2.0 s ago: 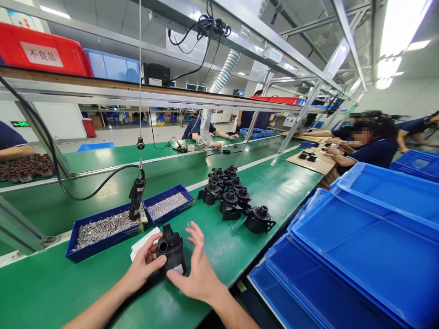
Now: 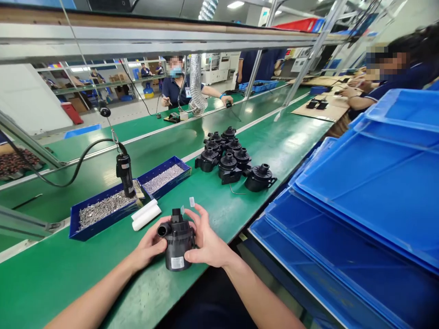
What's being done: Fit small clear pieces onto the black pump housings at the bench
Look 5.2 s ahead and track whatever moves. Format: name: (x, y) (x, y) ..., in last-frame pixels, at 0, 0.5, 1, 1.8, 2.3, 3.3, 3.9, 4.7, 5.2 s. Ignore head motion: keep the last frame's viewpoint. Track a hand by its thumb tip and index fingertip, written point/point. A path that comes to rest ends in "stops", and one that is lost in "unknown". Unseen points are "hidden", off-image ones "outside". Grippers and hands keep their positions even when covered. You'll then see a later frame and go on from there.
black pump housing: (178, 242) (180, 241) (175, 230) (180, 218) (182, 221) (180, 222) (175, 227) stops
small translucent label: (178, 262) (178, 263) (185, 247) (177, 230) (176, 230) (182, 230) (183, 245) stops
small translucent label: hidden (184, 207) hidden hidden hidden hidden (196, 192) stops
small translucent label: (192, 202) (192, 201) (204, 214) (202, 198) (203, 198) (211, 191) (205, 186) stops
left hand: (164, 241)/(173, 218) (168, 241)/(175, 219) (169, 236)/(165, 216) (172, 219)/(184, 221) (182, 220)/(179, 225) (180, 234)/(158, 201) (181, 239)/(165, 221) stops
right hand: (185, 258)/(189, 208) (183, 262)/(190, 208) (191, 256)/(205, 242) (190, 226)/(203, 204) (188, 231)/(203, 203) (198, 234)/(211, 197) (189, 233)/(205, 193) (185, 232)/(199, 193) (184, 233)/(199, 193)

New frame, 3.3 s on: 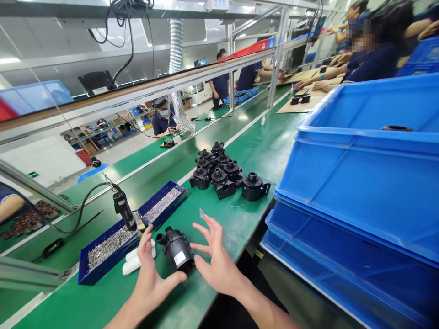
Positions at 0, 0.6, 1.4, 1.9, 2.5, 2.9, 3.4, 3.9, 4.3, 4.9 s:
small translucent label: (180, 259) (180, 276) (183, 270) (182, 274) (182, 272) (184, 281) (182, 270) (183, 276) (183, 272) (180, 270)
small translucent label: (202, 213) (191, 210) (190, 209) (190, 210) (191, 209) (189, 212) (189, 210) (188, 212) (190, 211) (187, 214)
left hand: (180, 264)/(153, 232) (184, 269)/(163, 252) stops
right hand: (196, 260)/(201, 220) (184, 262)/(192, 217) (181, 261)/(189, 217) (179, 262)/(190, 217) (181, 261)/(188, 219) (179, 265)/(189, 219) (180, 260)/(189, 217) (180, 263)/(189, 218) (180, 260)/(190, 217) (181, 262)/(187, 222)

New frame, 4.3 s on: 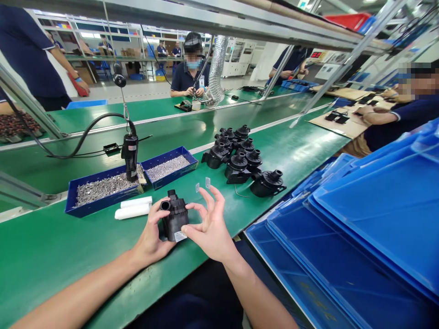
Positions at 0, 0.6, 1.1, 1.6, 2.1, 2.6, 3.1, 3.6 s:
small translucent label: (208, 183) (205, 185) (210, 192) (203, 194) (207, 193) (208, 190) stops
left hand: (179, 233)/(168, 213) (179, 232)/(169, 213) (178, 231)/(172, 216) (178, 234)/(172, 220) stops
right hand: (183, 225)/(205, 189) (184, 228)/(205, 193) (179, 233)/(204, 200) (189, 234)/(203, 199) (188, 235)/(205, 197) stops

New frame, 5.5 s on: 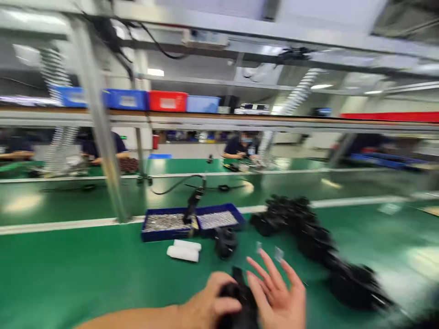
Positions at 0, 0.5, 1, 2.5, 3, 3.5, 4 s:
black pump housing: hidden (235, 300) (236, 299) (255, 247) stops
black pump housing: (355, 285) (355, 285) (355, 285) (355, 285) (320, 286) (226, 301) (226, 300)
small translucent label: hidden (260, 277) (259, 276) hidden hidden hidden (238, 328)

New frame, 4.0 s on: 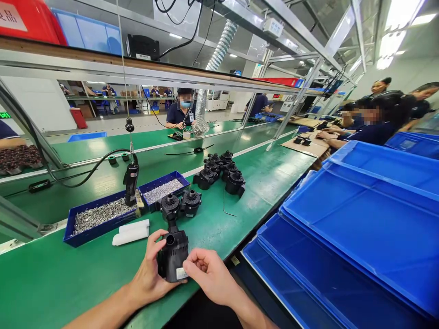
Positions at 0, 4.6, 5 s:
left hand: (181, 274)/(166, 240) (126, 222)/(126, 226) (132, 232)/(129, 226)
right hand: (183, 262)/(187, 272) (179, 236)/(179, 239) (152, 221)/(152, 224)

